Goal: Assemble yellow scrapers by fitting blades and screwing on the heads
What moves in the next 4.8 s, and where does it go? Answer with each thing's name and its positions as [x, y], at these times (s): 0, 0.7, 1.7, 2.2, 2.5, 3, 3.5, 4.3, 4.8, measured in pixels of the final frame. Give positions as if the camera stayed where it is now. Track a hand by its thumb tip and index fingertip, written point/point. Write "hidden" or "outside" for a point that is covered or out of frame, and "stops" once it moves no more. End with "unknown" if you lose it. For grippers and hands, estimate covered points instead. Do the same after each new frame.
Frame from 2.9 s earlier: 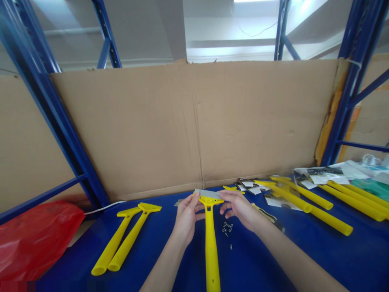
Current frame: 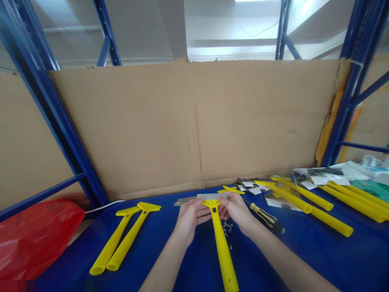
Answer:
yellow scraper handle: [221, 242] [230, 233] [237, 227] [236, 229] [235, 230] [235, 230] [234, 236] stops
metal scraper blade: [211, 196] [215, 190] [221, 186] [218, 188] [217, 189] [217, 190] [218, 190] [220, 191] [222, 192]
yellow scraper clamp plate: hidden hidden hidden [192, 202] [189, 200] [193, 191] [216, 191] [207, 192] [212, 193]
left hand: [205, 197]/[206, 199] [208, 189]/[209, 197] [218, 205]/[217, 205] [191, 183]/[187, 186] [189, 188]/[190, 187] [189, 189]/[184, 178] [212, 193]/[216, 193] [210, 196]/[210, 188] [211, 194]/[215, 190]
right hand: [217, 197]/[216, 201] [218, 191]/[215, 204] [222, 187]/[221, 200] [219, 191]/[220, 204] [218, 191]/[219, 204] [218, 192]/[219, 205] [214, 195]/[214, 210] [212, 195]/[214, 210] [216, 196]/[213, 210]

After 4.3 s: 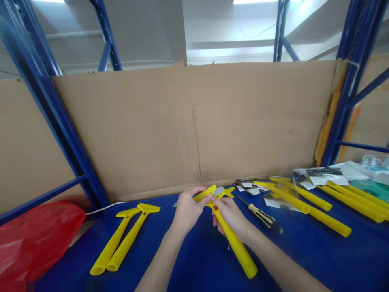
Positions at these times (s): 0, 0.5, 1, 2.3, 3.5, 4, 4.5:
metal scraper blade: [218, 191] [220, 193] hidden [204, 207] [212, 196] [210, 193] [208, 195]
yellow scraper clamp plate: [205, 193] [211, 194] [209, 196] [198, 219] [209, 206] [208, 203] [206, 205]
left hand: [209, 197]/[209, 189] [210, 195]/[213, 191] [209, 198]/[214, 192] [201, 209]/[201, 214] [210, 198]/[209, 202] [211, 200]/[208, 201] [207, 198]/[207, 198]
right hand: [211, 196]/[212, 211] [214, 197]/[212, 211] [212, 191]/[211, 212] [203, 213]/[209, 227] [210, 202]/[212, 217] stops

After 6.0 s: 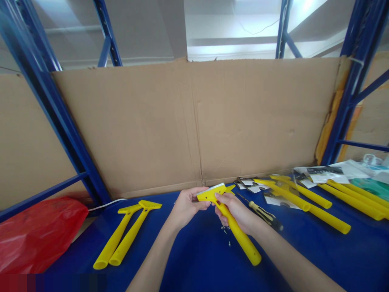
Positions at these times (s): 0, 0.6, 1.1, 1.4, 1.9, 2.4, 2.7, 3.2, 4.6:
yellow scraper handle: [236, 229] [235, 228] [239, 224] [239, 225] [239, 226] [239, 227] [235, 226] [234, 229] [226, 177]
yellow scraper clamp plate: [211, 194] [214, 193] [220, 187] [217, 189] [217, 190] [217, 192] [217, 189] [213, 190] hidden
small metal screw: hidden hidden hidden hidden hidden [223, 236] [206, 192] hidden hidden
left hand: [214, 205]/[210, 188] [208, 189]/[207, 186] [223, 227]/[222, 227] [223, 229]/[226, 233] [223, 238]/[224, 235] [223, 233]/[224, 232] [208, 193]/[205, 194] [207, 194]/[204, 185] [204, 198]/[208, 194]
right hand: [214, 193]/[216, 202] [213, 193]/[216, 200] [224, 190]/[222, 195] [222, 190]/[219, 196] [220, 192]/[219, 197] [220, 191]/[219, 198] [217, 189]/[217, 198] [213, 191]/[215, 201] [224, 186]/[218, 199]

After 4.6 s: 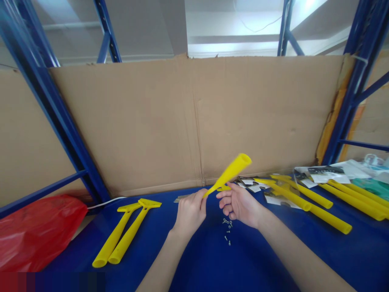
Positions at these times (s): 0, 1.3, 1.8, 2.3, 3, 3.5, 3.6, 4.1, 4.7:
yellow scraper handle: [226, 176] [211, 173] [213, 173] [212, 172] [197, 175] [197, 175] [197, 175] [196, 174] [200, 174]
black and cream screwdriver: [263, 212] [263, 212] [263, 212] [263, 212] [263, 212] [253, 206] [254, 207] [241, 206] [230, 217]
left hand: [204, 197]/[208, 193] [217, 201]/[214, 201] [214, 202]/[214, 202] [216, 202]/[214, 201] [205, 201]/[204, 198] [205, 200]/[204, 197] [205, 200]/[204, 197] [208, 201]/[205, 198] [208, 202]/[206, 200]
right hand: [225, 185]/[218, 198] [213, 199]/[209, 201] [213, 199]/[215, 200] [213, 197]/[218, 205] [225, 188]/[224, 192] [250, 204]/[250, 198] [255, 207]/[252, 200] [243, 206]/[235, 199] [232, 216]/[221, 209]

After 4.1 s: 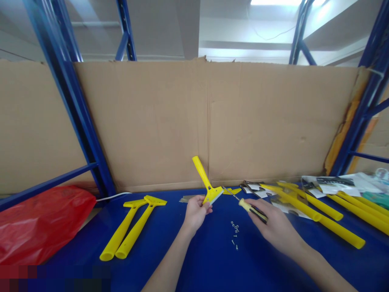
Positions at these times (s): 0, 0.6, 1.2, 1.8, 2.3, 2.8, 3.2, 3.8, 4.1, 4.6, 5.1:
black and cream screwdriver: [252, 210] [242, 220] [242, 219] [243, 206] [240, 206] [241, 209] [240, 209] [241, 206] stops
left hand: [213, 203]/[210, 200] [213, 204]/[211, 202] [211, 205]/[211, 203] [209, 204]/[209, 200] [203, 201]/[204, 199] stops
right hand: [250, 210]/[242, 203] [240, 220]/[227, 212] [238, 219]/[227, 213] [245, 204]/[246, 201] [243, 204]/[245, 194] [246, 202]/[244, 198] [247, 203]/[247, 193] [244, 206]/[246, 193] [244, 205]/[245, 195] stops

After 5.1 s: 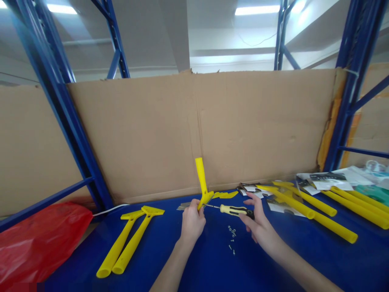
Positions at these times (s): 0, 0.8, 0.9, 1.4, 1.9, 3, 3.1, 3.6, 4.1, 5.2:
yellow scraper handle: [202, 178] [206, 179] [204, 180] [206, 179] [208, 180] [205, 180] [207, 180] [203, 180] [205, 180] [212, 178]
black and cream screwdriver: [233, 210] [235, 211] [234, 210] [234, 212] [236, 212] [235, 212] [235, 212] [233, 212] [232, 217] [253, 214]
left hand: [200, 209]/[202, 206] [201, 210]/[204, 207] [201, 210]/[204, 207] [201, 210]/[204, 207] [202, 210]/[205, 207] [201, 210]/[204, 207] [202, 211]/[204, 207] [201, 210]/[203, 207] [201, 210]/[204, 207] [206, 199]/[204, 199]
right hand: [241, 207]/[242, 196] [242, 204]/[245, 194] [240, 206]/[242, 195] [241, 204]/[244, 194] [242, 204]/[241, 199] [238, 213]/[238, 198] [239, 213]/[236, 201] [238, 214]/[235, 203] [236, 214]/[233, 208] [254, 214]/[250, 210]

